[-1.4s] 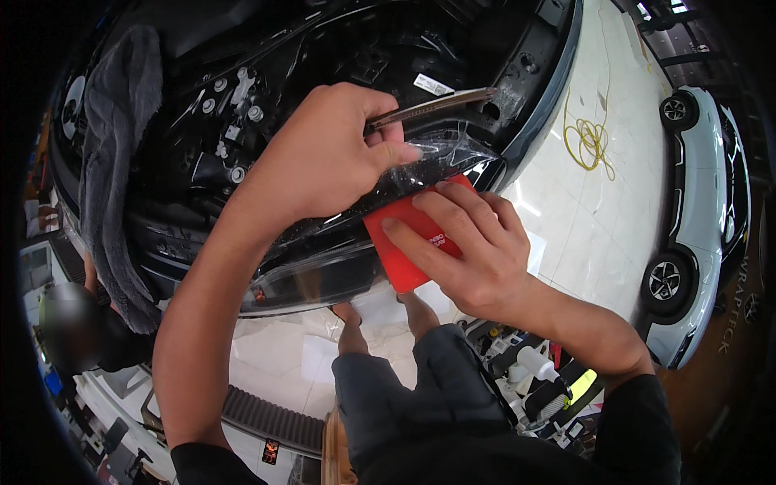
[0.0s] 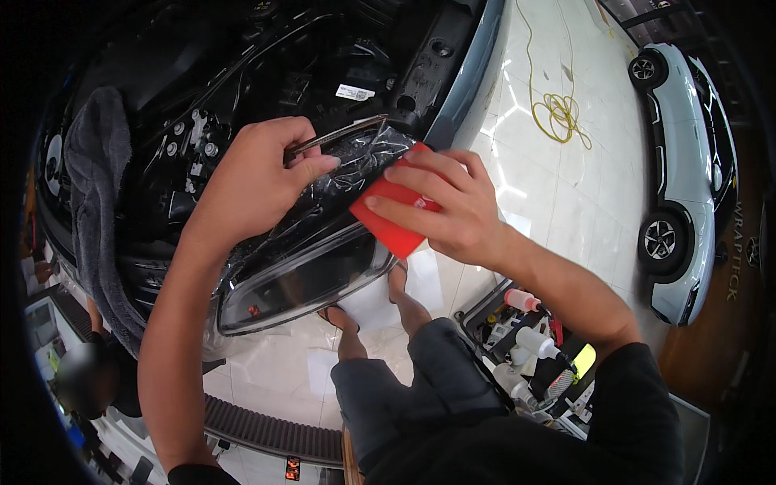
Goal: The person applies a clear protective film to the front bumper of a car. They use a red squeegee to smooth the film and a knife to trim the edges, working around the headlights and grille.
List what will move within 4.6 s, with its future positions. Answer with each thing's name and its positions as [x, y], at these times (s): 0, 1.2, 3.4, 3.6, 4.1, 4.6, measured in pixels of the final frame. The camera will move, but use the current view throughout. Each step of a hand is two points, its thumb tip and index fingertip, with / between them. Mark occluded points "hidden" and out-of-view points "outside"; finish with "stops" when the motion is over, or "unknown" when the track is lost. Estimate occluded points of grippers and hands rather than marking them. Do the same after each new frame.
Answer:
red squeegee: [394, 209] [395, 224] [326, 257] [320, 246] [293, 209] [375, 229]
slim metal knife: [336, 135] [355, 131] [281, 345] [267, 351] [224, 384] [240, 392]
strip of clear protective film: [354, 158] [356, 168] [280, 205] stops
left hand: [327, 166]/[301, 167] [334, 157]/[309, 157] [288, 331]/[295, 317] [272, 339]/[282, 323] [225, 377]/[238, 356] [249, 381]/[265, 363]
right hand: [412, 219]/[376, 202] [422, 224]/[367, 211] [366, 260]/[306, 244] [356, 250]/[301, 231] [344, 202]/[285, 188] [412, 231]/[356, 213]

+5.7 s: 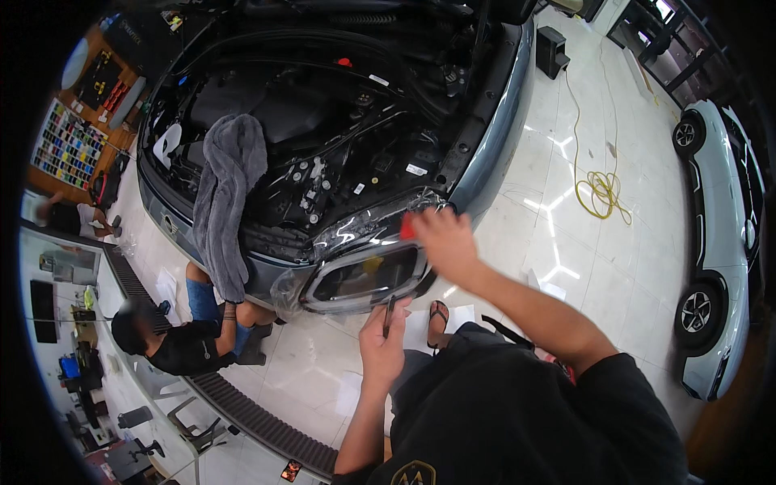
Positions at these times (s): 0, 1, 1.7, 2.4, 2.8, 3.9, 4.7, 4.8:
red squeegee: [411, 227] [433, 242] [415, 235] [443, 223] [439, 228] [493, 418] stops
slim metal knife: [388, 315] [319, 331] [294, 329] [269, 338] [271, 331] [366, 319] [415, 225] [414, 229]
strip of clear protective film: [370, 222] [370, 222] [370, 222] [370, 222] [370, 222] [370, 222] [394, 217] [393, 218]
left hand: [400, 308]/[405, 301] [327, 329]/[337, 322] [298, 328]/[312, 324] [275, 339]/[287, 335] [277, 331]/[291, 327] [382, 317]/[394, 324] [372, 229]/[362, 210] [373, 229]/[363, 212]
right hand: [432, 240]/[418, 222] [419, 251]/[390, 238] [392, 257]/[360, 244] [374, 258]/[377, 244] [375, 258]/[379, 247] [379, 333]/[370, 280] [436, 222]/[423, 213] [436, 222]/[425, 215]

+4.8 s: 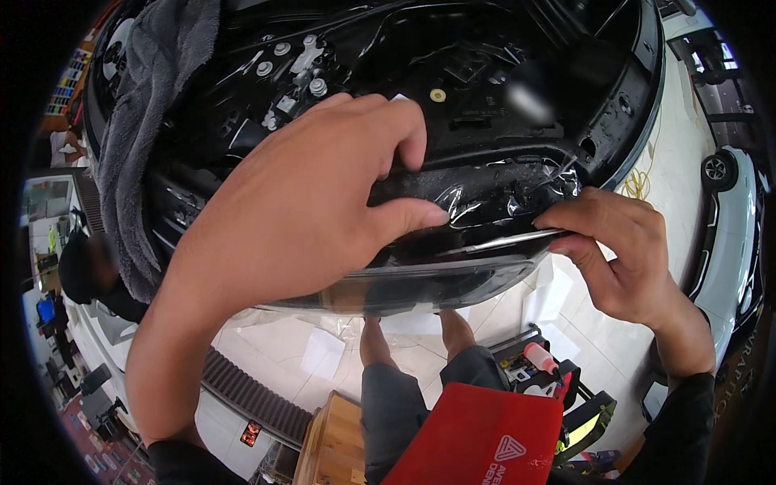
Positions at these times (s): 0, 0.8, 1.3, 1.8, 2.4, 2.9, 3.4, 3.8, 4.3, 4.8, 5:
slim metal knife: [512, 240] [494, 231] [487, 230] [517, 225] [555, 210] [578, 203] [586, 204] [606, 197] [619, 181] [645, 187] [619, 224]
strip of clear protective film: [467, 198] [457, 203] [460, 202] [456, 203] [463, 201] [475, 199] [487, 197] [492, 195] [490, 196] [499, 192] [499, 192]
left hand: [416, 220]/[399, 170] [410, 208]/[387, 199] [401, 210]/[381, 208] [401, 195]/[378, 194] [387, 194]/[371, 183] [378, 197]/[364, 186] [371, 197]/[359, 186] [367, 197]/[357, 186] [355, 193]/[352, 192] [411, 222]/[386, 193] [428, 206]/[401, 180]
right hand: [561, 240]/[549, 220] [546, 235]/[529, 216] [569, 241]/[538, 218] [579, 232]/[558, 215] [605, 217]/[591, 203] [622, 208]/[607, 194] [631, 211]/[619, 195] [647, 203]/[637, 192] [654, 182]/[650, 174] [676, 198]/[671, 184] [634, 244]/[633, 229]

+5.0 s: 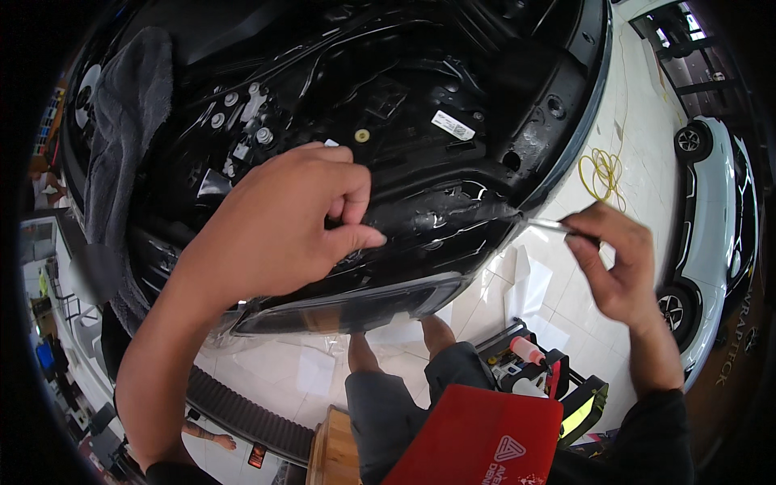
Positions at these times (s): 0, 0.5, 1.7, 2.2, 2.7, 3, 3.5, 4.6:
slim metal knife: [555, 227] [465, 298] hidden hidden [342, 279] [345, 273] [365, 263] [437, 242]
strip of clear protective film: [418, 221] [399, 222] [281, 262] [278, 261] [280, 266] [281, 268] [282, 263] [312, 255]
left hand: [361, 239]/[331, 222] [353, 245]/[325, 230] [251, 274]/[246, 267] [250, 275]/[244, 271] [247, 278]/[240, 275] [247, 280]/[240, 278] [245, 282]/[238, 281] [243, 286]/[233, 284]
right hand: [574, 243]/[571, 230] [494, 307]/[476, 290] [369, 299]/[315, 283] [367, 296]/[311, 278] [384, 276]/[337, 266] [396, 270]/[348, 262] [416, 259]/[376, 251] [490, 243]/[462, 229]

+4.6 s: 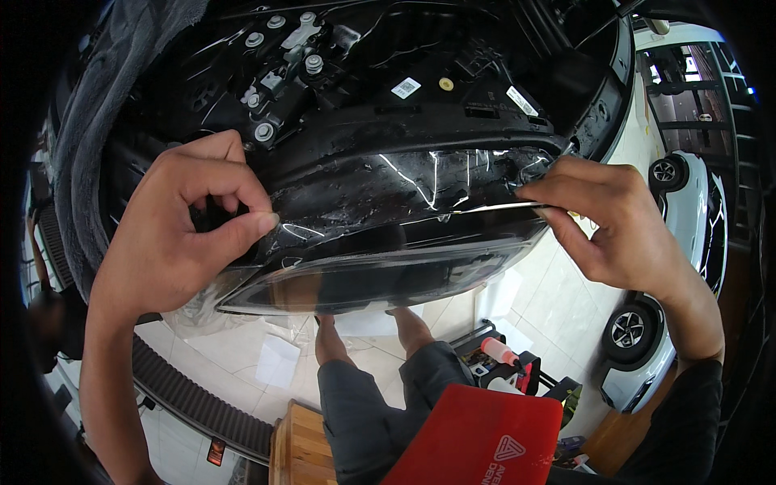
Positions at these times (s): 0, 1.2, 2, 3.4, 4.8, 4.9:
red squeegee: [485, 439] [485, 439] [485, 439] [404, 189] [477, 160] [494, 151]
slim metal knife: [507, 207] [576, 292] [592, 417] [274, 432] [230, 429] [231, 427]
strip of clear protective film: [388, 194] [244, 124] [595, 385] hidden hidden hidden
left hand: [266, 231]/[247, 228] [233, 117]/[222, 116] outside/[576, 386] [274, 419]/[325, 413] [225, 419]/[273, 406] [222, 418]/[269, 402]
right hand: [560, 213]/[538, 196] [586, 310]/[578, 309] [575, 434]/[613, 388] [502, 233]/[478, 204] [538, 229]/[532, 196] [553, 224]/[543, 181]

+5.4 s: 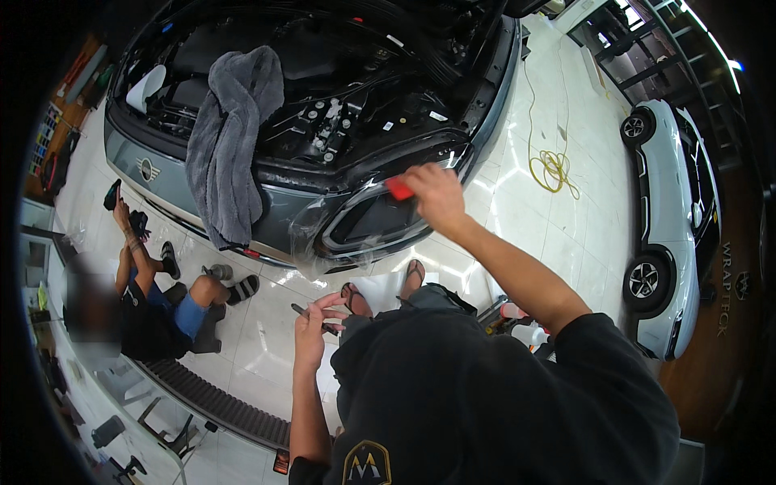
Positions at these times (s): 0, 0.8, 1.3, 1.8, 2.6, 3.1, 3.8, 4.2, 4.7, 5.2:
red squeegee: [401, 187] [388, 194] [377, 164] [431, 156] [360, 205] [361, 221] [380, 216] [359, 226] [331, 310] [354, 472]
slim metal knife: [310, 318] [308, 336] [310, 338] [319, 335] [314, 346] [229, 335] [216, 337] [221, 333] [233, 341] hidden
left hand: [311, 302]/[338, 297] [304, 320]/[330, 311] [307, 323]/[333, 311] [322, 319]/[345, 316] [315, 331]/[338, 330] [234, 321]/[260, 327] [219, 324]/[246, 331] [224, 320]/[251, 328] [237, 328]/[263, 335] [320, 319]/[329, 323]
right hand: [423, 193]/[403, 177] [404, 195]/[382, 187] [397, 165]/[376, 156] [439, 166]/[430, 149] [355, 211]/[362, 206] [354, 218]/[360, 212] [368, 213]/[376, 208] [349, 222]/[357, 217] [316, 314]/[320, 308] [410, 434]/[402, 428]

